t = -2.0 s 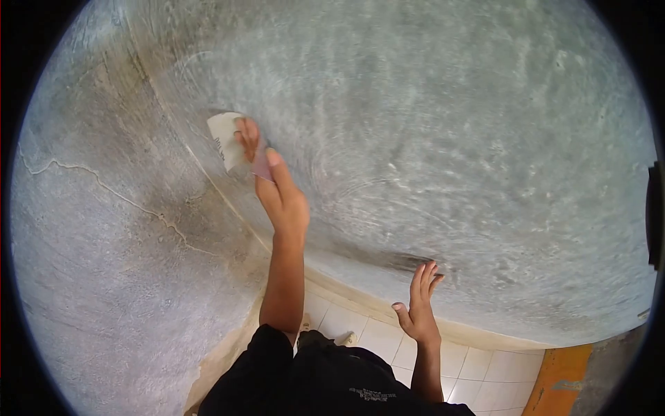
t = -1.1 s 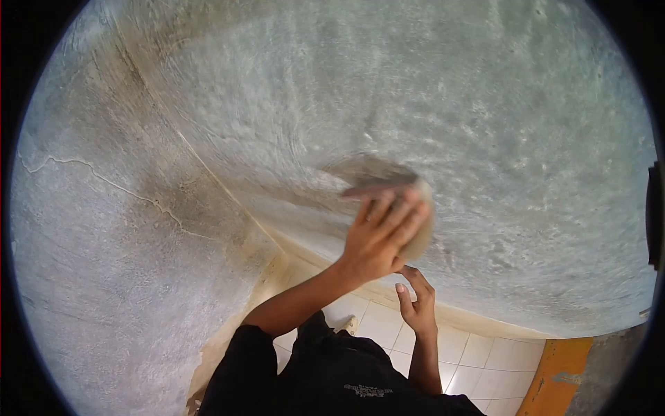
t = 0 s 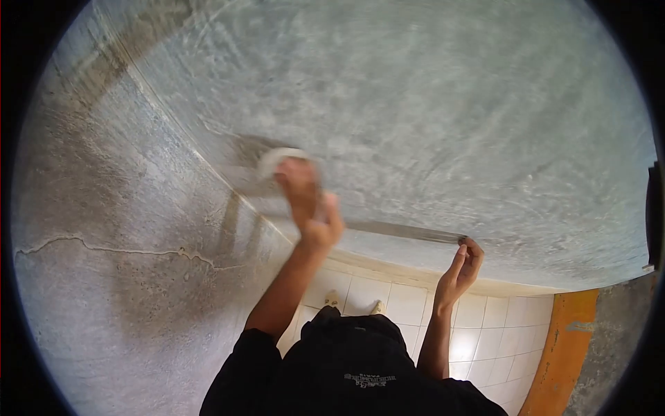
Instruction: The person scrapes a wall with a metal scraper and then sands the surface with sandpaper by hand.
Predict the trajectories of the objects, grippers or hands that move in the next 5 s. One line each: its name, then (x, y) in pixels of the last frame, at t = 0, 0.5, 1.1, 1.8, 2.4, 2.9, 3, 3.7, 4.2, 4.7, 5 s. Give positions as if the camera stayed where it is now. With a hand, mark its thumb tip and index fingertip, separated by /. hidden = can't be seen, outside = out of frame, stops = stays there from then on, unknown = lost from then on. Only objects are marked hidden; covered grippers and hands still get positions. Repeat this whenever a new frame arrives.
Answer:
folded sheet of sandpaper: (289, 170) (235, 175) (254, 208) (262, 214) (304, 206) (368, 210) (318, 209) (307, 210) (437, 201) (312, 167) (409, 219)
left hand: (337, 200)/(320, 170) (280, 187)/(251, 168) (274, 210)/(257, 202) (283, 212)/(262, 205) (332, 208)/(310, 192) (405, 217)/(374, 195) (347, 210)/(326, 194) (331, 205)/(308, 201) (465, 231)/(450, 200) (372, 199)/(338, 168) (421, 248)/(430, 218)
right hand: (465, 248)/(465, 241) (453, 244)/(456, 236) (447, 238)/(454, 235) (455, 247)/(457, 238) (508, 262)/(508, 257) (519, 265)/(517, 262) (520, 266)/(517, 261) (515, 268)/(513, 264) (515, 266)/(507, 256) (477, 259)/(468, 252) (461, 260)/(465, 251)

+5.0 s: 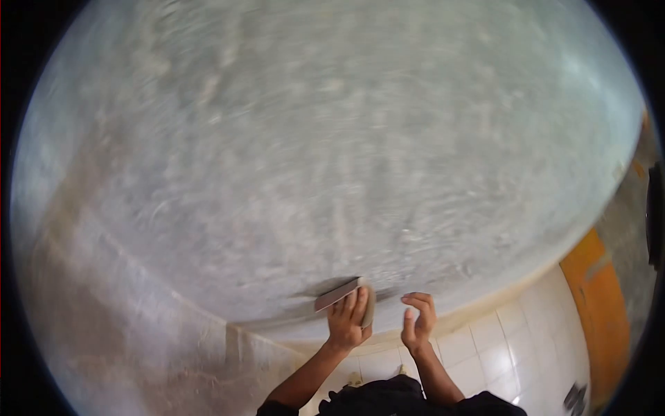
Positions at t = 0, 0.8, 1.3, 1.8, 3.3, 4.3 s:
folded sheet of sandpaper: (349, 297) (404, 266) (537, 65) (549, 25) hidden hidden
left hand: (371, 314)/(365, 290) (393, 307)/(398, 296) (331, 311)/(319, 295) (352, 299)/(343, 287) (414, 310)/(413, 308) (385, 306)/(384, 297)
right hand: (404, 310)/(405, 302) (385, 326)/(379, 273) (504, 122)/(517, 73) (528, 69)/(529, 31) unknown

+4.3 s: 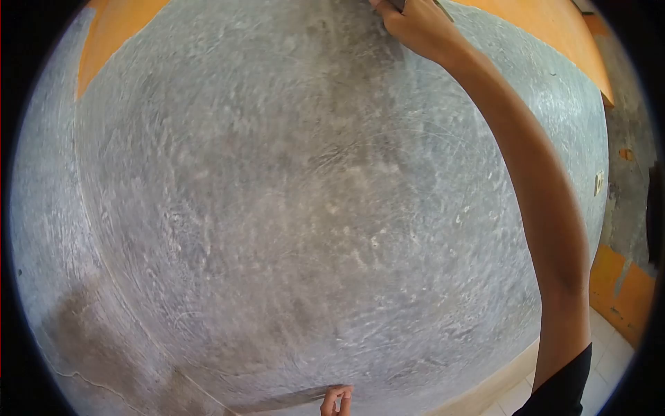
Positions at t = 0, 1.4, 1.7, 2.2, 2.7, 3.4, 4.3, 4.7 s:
folded sheet of sandpaper: (414, 5) hidden hidden hidden (92, 138) (139, 54) (233, 3) outside
left hand: (348, 395)/(350, 389) (288, 402)/(290, 399) (287, 404)/(289, 398) (293, 402)/(293, 396) (284, 408)/(280, 398) (284, 413)/(294, 404) (311, 408)/(316, 399) (314, 404)/(319, 396)
right hand: (378, 2)/outside (153, 55)/(175, 40) (118, 84)/(137, 68) (97, 123)/(111, 111) (88, 152)/(87, 131) (124, 78)/(133, 52) (183, 21)/outside (223, 4)/outside

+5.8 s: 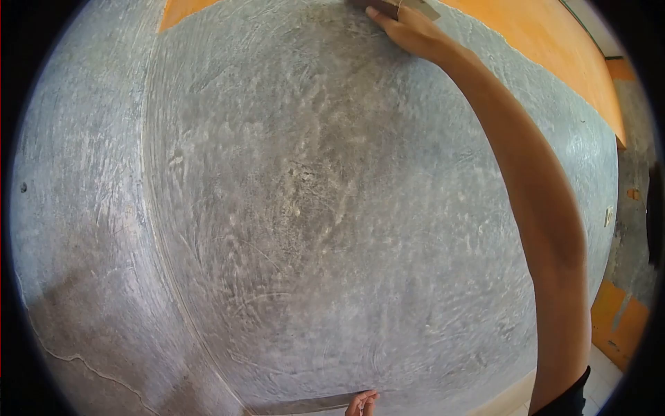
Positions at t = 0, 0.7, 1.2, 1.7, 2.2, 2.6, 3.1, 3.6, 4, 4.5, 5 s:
folded sheet of sandpaper: (395, 7) (396, 7) (434, 15) (476, 29) (497, 47) (501, 60) (514, 72) (527, 72) (525, 56) (525, 70) (500, 62)
left hand: (372, 400)/(373, 392) (373, 401)/(374, 393) (375, 401)/(376, 394) (378, 405)/(376, 395) (381, 407)/(376, 395) (409, 404)/(406, 394) (428, 389)/(423, 379) (436, 389)/(429, 376) (445, 383)/(427, 366) (452, 381)/(423, 366) (454, 380)/(425, 365)
right hand: (377, 6)/outside (354, 5)/outside (382, 6)/(394, 14) (456, 26)/(464, 30) (472, 39)/(478, 47) (486, 44)/(486, 33) (501, 63)/(501, 51) (514, 66)/(509, 44) (520, 60)/(523, 61) (521, 64)/(520, 57) (494, 62)/(483, 41)

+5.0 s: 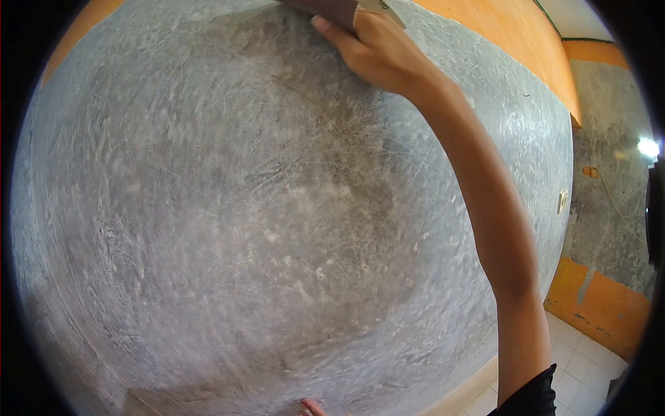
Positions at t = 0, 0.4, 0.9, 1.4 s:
folded sheet of sandpaper: (343, 10) outside (199, 2) (140, 38)
left hand: outside/(309, 401) outside/(299, 410) outside outside
right hand: (324, 12)/outside (280, 7)/outside (183, 3)/outside (120, 40)/(140, 20)

